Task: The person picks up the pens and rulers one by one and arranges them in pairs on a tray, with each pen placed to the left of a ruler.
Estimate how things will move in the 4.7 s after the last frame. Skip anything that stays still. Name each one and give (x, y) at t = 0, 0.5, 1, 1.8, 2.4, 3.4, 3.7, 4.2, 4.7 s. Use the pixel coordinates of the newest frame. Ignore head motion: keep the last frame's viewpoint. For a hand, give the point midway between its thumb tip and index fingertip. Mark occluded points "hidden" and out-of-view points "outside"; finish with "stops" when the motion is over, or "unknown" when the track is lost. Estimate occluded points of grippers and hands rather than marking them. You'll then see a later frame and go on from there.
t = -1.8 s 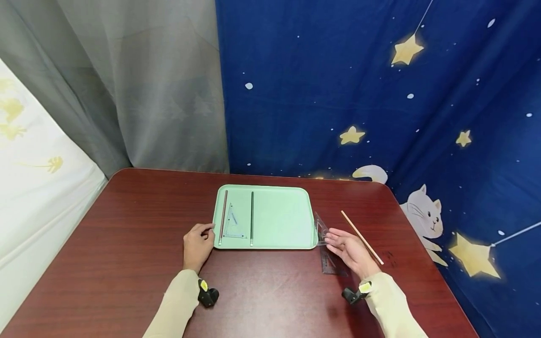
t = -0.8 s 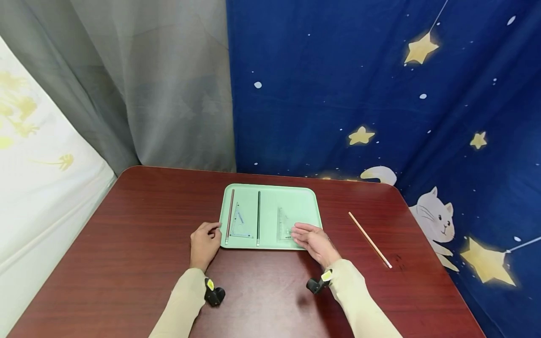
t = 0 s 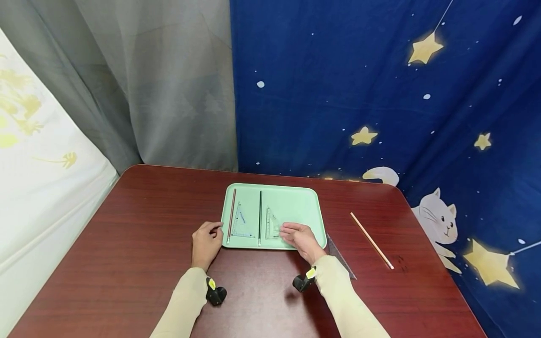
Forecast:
right hand: (278, 232) (280, 230) (288, 231) (302, 233) (322, 238) (377, 249) (384, 249) (382, 255) (375, 257)

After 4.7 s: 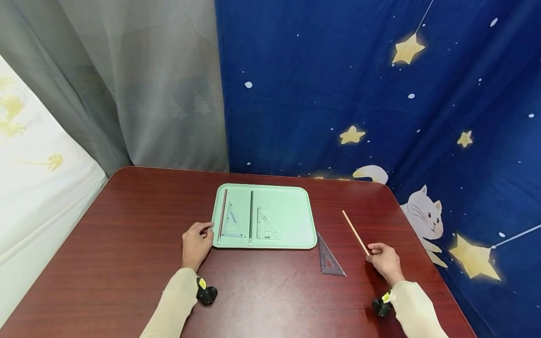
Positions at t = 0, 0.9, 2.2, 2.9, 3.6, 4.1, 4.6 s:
orange pencil: (358, 237) (350, 241) (319, 227) (297, 217) (283, 218) stops
right hand: (365, 254) (351, 255) (316, 238) (294, 229) (280, 230) stops

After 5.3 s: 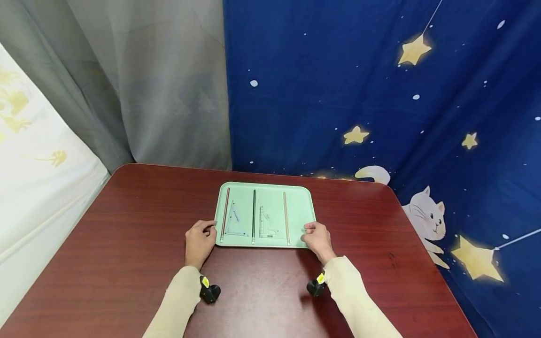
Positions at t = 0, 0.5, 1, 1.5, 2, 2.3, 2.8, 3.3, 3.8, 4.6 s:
purple-tinted triangle ruler: (326, 251) (326, 251) (327, 253) (327, 254) (329, 258) (331, 260) (334, 259) (335, 262) (337, 262) (342, 257)
right hand: (299, 234) (316, 246) (324, 255) (324, 257) (331, 264) (332, 270) (335, 268) (337, 273) (337, 272) (337, 264)

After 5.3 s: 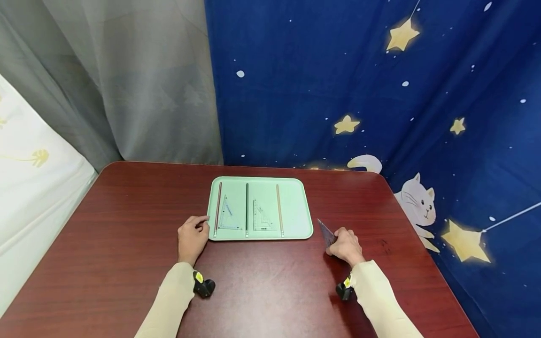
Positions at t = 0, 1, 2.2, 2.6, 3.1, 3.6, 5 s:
purple-tinted triangle ruler: (329, 239) (329, 237) (335, 253) (333, 251) (334, 252) (336, 253) (325, 260)
right hand: (328, 246) (324, 249) (342, 257) (339, 259) (338, 259) (340, 258) (329, 263)

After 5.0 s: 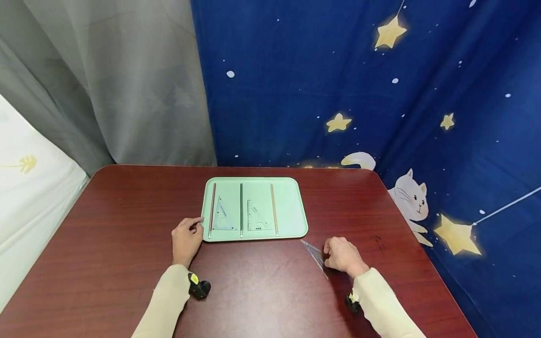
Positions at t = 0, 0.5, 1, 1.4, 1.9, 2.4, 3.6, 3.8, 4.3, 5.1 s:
purple-tinted triangle ruler: (320, 257) (322, 247) stops

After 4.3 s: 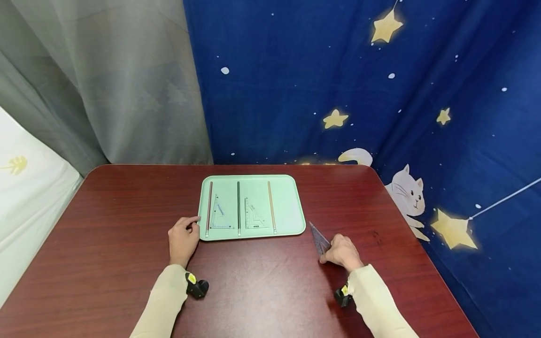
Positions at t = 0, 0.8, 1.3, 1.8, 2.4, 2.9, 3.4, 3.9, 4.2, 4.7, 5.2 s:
purple-tinted triangle ruler: (322, 243) (320, 241) (323, 247) (317, 233) (313, 224) (322, 240) stops
right hand: (322, 260) (322, 260) (322, 255) (311, 236) (311, 228) (312, 234) (326, 253) stops

